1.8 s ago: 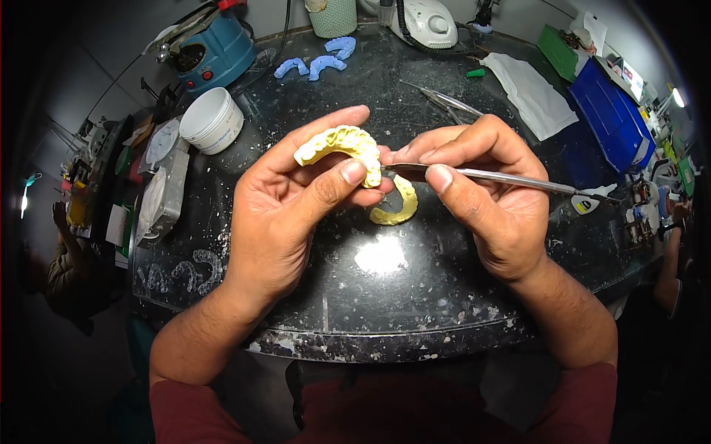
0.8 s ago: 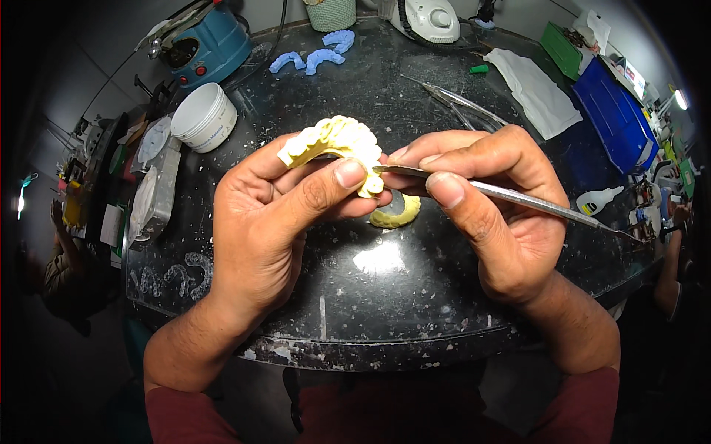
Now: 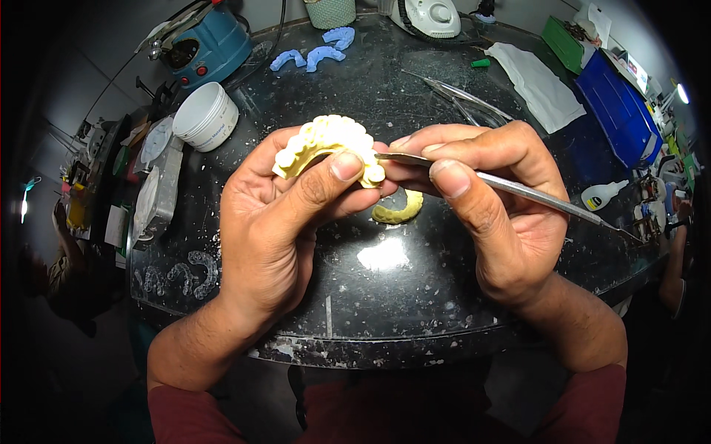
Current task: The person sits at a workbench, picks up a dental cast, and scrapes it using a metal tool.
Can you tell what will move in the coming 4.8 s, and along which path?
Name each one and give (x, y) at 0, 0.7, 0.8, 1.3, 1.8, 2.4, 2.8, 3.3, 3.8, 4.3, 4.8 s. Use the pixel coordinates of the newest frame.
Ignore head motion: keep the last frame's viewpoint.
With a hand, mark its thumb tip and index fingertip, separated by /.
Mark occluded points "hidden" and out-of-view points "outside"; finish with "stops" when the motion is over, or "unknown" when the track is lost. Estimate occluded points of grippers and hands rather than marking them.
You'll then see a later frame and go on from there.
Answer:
yellow dental cast: (332, 135) (330, 136) (330, 137) (329, 132) (325, 133) (329, 135) (323, 130) (259, 117) (309, 119) (335, 119) (340, 120)
metal scraping tool: (509, 186) (511, 182) (514, 179) (519, 172) (510, 185) (520, 174) (519, 148) (422, 138) (441, 92) (518, 84) (528, 136)
left hand: (338, 151)/(349, 130) (340, 154)/(350, 132) (340, 153)/(347, 126) (340, 153)/(346, 123) (333, 148)/(347, 124) (334, 152)/(347, 124) (328, 144)/(341, 116) (253, 129)/(284, 119) (256, 113)/(339, 104) (260, 122)/(357, 98) (273, 114)/(358, 98)
right hand: (455, 176)/(445, 163) (460, 169)/(447, 158) (468, 165)/(453, 156) (462, 170)/(452, 162) (446, 184)/(442, 169) (470, 166)/(451, 155) (493, 128)/(449, 102) (436, 145)/(434, 143) (448, 107)/(429, 117) (503, 98)/(462, 111) (482, 130)/(445, 103)

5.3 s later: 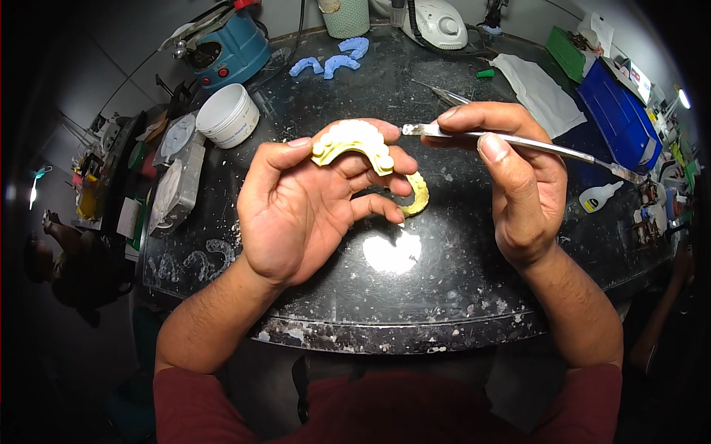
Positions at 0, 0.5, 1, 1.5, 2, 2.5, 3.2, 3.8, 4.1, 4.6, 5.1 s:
yellow dental cast: (354, 140) (356, 141) (375, 139) (367, 135) (351, 178) (350, 185) (354, 193) (360, 189) (360, 182) stops
metal scraping tool: (524, 142) (516, 133) (520, 132) (515, 138) (507, 180) (502, 177) (492, 151) (501, 146) (510, 163) (505, 163) (502, 171)
left hand: (295, 131)/(394, 127) (297, 141)/(396, 130) (384, 175)/(381, 105) (386, 191)/(356, 100) (390, 208)/(369, 163) (395, 217)/(368, 173) (379, 218)/(353, 186) (391, 216)/(369, 181) (394, 197)/(400, 160) (384, 202)/(368, 163) (386, 204)/(372, 167)
right hand: (497, 146)/(456, 118) (494, 133)/(467, 109) (497, 133)/(470, 103) (502, 143)/(471, 114) (490, 190)/(466, 163) (471, 193)/(449, 170) (455, 178)/(430, 176) (493, 157)/(458, 154) (489, 180)/(463, 163) (482, 175)/(452, 160) (471, 187)/(448, 166)

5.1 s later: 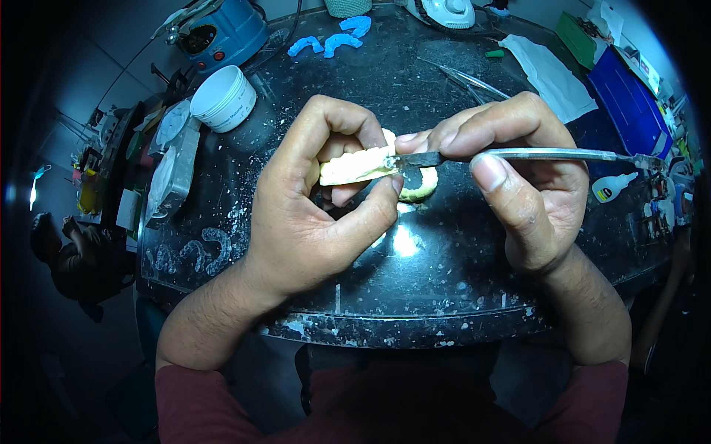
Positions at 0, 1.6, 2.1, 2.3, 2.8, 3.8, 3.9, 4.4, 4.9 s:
yellow dental cast: (358, 165) (334, 118) (334, 139) stops
yellow dental cast: (423, 185) (423, 185) (398, 166) (398, 139) (394, 135) (394, 121) (403, 115) (407, 121) (391, 123)
metal scraping tool: (522, 153) (491, 162) (480, 177) (502, 156) (495, 150) (500, 164) (501, 159) (505, 162) (527, 135)
left hand: (390, 188)/(375, 146) (343, 129)/(327, 116) (365, 141)/(357, 114) (391, 164)/(391, 136) (389, 159)/(399, 120) (370, 131)/(379, 96) (378, 136)/(378, 88) (413, 195)/(391, 91) (388, 174)/(375, 87)
right hand: (488, 170)/(461, 145) (435, 137)/(419, 133) (421, 181)/(421, 159) (429, 156)/(420, 141) (431, 168)/(425, 136) (426, 168)/(427, 133) (428, 166)/(431, 130) (433, 164)/(433, 141) (495, 102)/(452, 73)

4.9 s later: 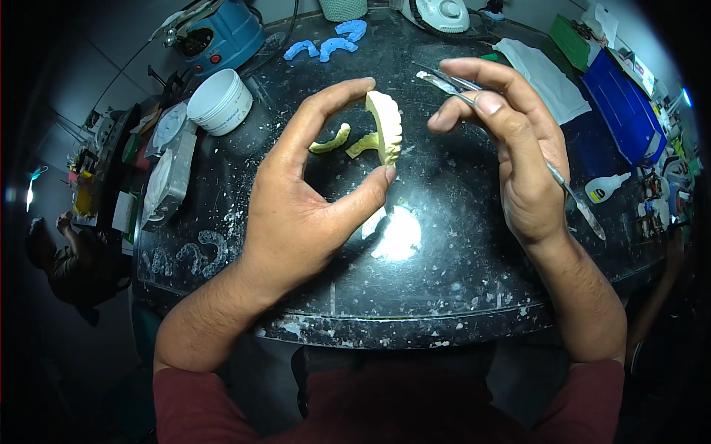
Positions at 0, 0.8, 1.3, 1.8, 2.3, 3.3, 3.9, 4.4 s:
yellow dental cast: (387, 127) (356, 111) (358, 124) (386, 180) (387, 185) (389, 191) stops
metal scraping tool: (520, 138) (506, 132) (503, 133) (506, 147) (505, 149) (507, 142) (503, 150) (500, 158)
left hand: (383, 177)/(371, 91) (292, 105)/(390, 109) (296, 116)/(398, 120) (317, 119)/(422, 165) (317, 122)/(422, 187) (330, 133)/(426, 175) (329, 132)/(421, 187) (319, 130)/(413, 216)
right hand: (488, 106)/(447, 78) (468, 117)/(453, 83) (457, 137)/(443, 110) (455, 157)/(442, 149) (447, 165)/(439, 153) (459, 158)/(446, 149) (447, 171)/(436, 159) (439, 179)/(427, 163)

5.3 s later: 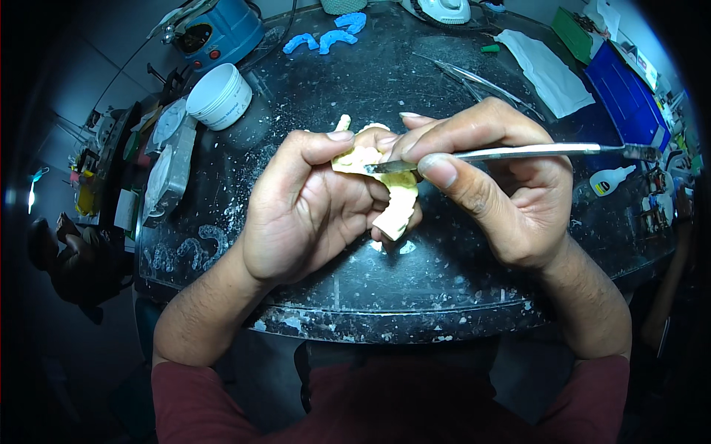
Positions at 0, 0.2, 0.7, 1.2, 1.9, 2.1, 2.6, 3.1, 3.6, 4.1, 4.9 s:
metal scraping tool: (511, 152) (508, 153) (507, 138) (507, 142) (503, 168) (508, 156) (507, 156) (502, 165) (504, 163) (501, 169) (507, 162)
left hand: (326, 125)/(421, 169) (333, 131)/(418, 167) (338, 134)/(411, 166) (328, 131)/(428, 148) (336, 125)/(424, 157) (336, 128)/(431, 166) (311, 126)/(419, 197) (326, 117)/(423, 202) (305, 113)/(429, 154) (325, 110)/(420, 179) (317, 107)/(417, 178)
right hand: (436, 172)/(421, 159) (438, 173)/(423, 156) (434, 163)/(415, 152) (438, 166)/(417, 153) (437, 177)/(418, 161) (438, 172)/(423, 158) (438, 174)/(420, 164) (420, 182)/(403, 169) (428, 178)/(410, 166) (421, 183)/(400, 166) (428, 179)/(409, 164)

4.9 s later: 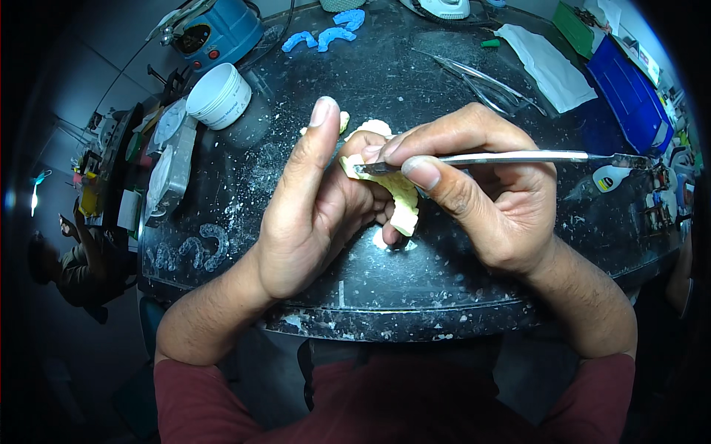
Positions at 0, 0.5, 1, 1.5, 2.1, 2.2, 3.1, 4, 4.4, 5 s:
yellow dental cast: (394, 186) (396, 189) (393, 188) (393, 194) (389, 187) (388, 189) (367, 153) (359, 121) (368, 133) (365, 141)
metal scraping tool: (504, 157) (507, 148) (503, 153) (502, 166) (502, 169) (502, 180) (520, 125) (517, 124) (516, 122) (509, 117)
left hand: (311, 105)/(414, 175) (300, 115)/(412, 137) (304, 114)/(414, 138) (310, 112)/(421, 157) (299, 95)/(433, 164) (298, 93)/(432, 160) (304, 117)/(406, 135) (300, 116)/(403, 106) (309, 138)/(409, 115) (311, 158)/(408, 120)
right hand: (423, 175)/(404, 161) (425, 167)/(408, 157) (425, 170)/(410, 157) (414, 184)/(396, 165) (413, 182)/(400, 165) (407, 186)/(394, 167) (454, 121)/(435, 94) (459, 129)/(442, 116) (459, 121)/(443, 113) (451, 130)/(433, 130)

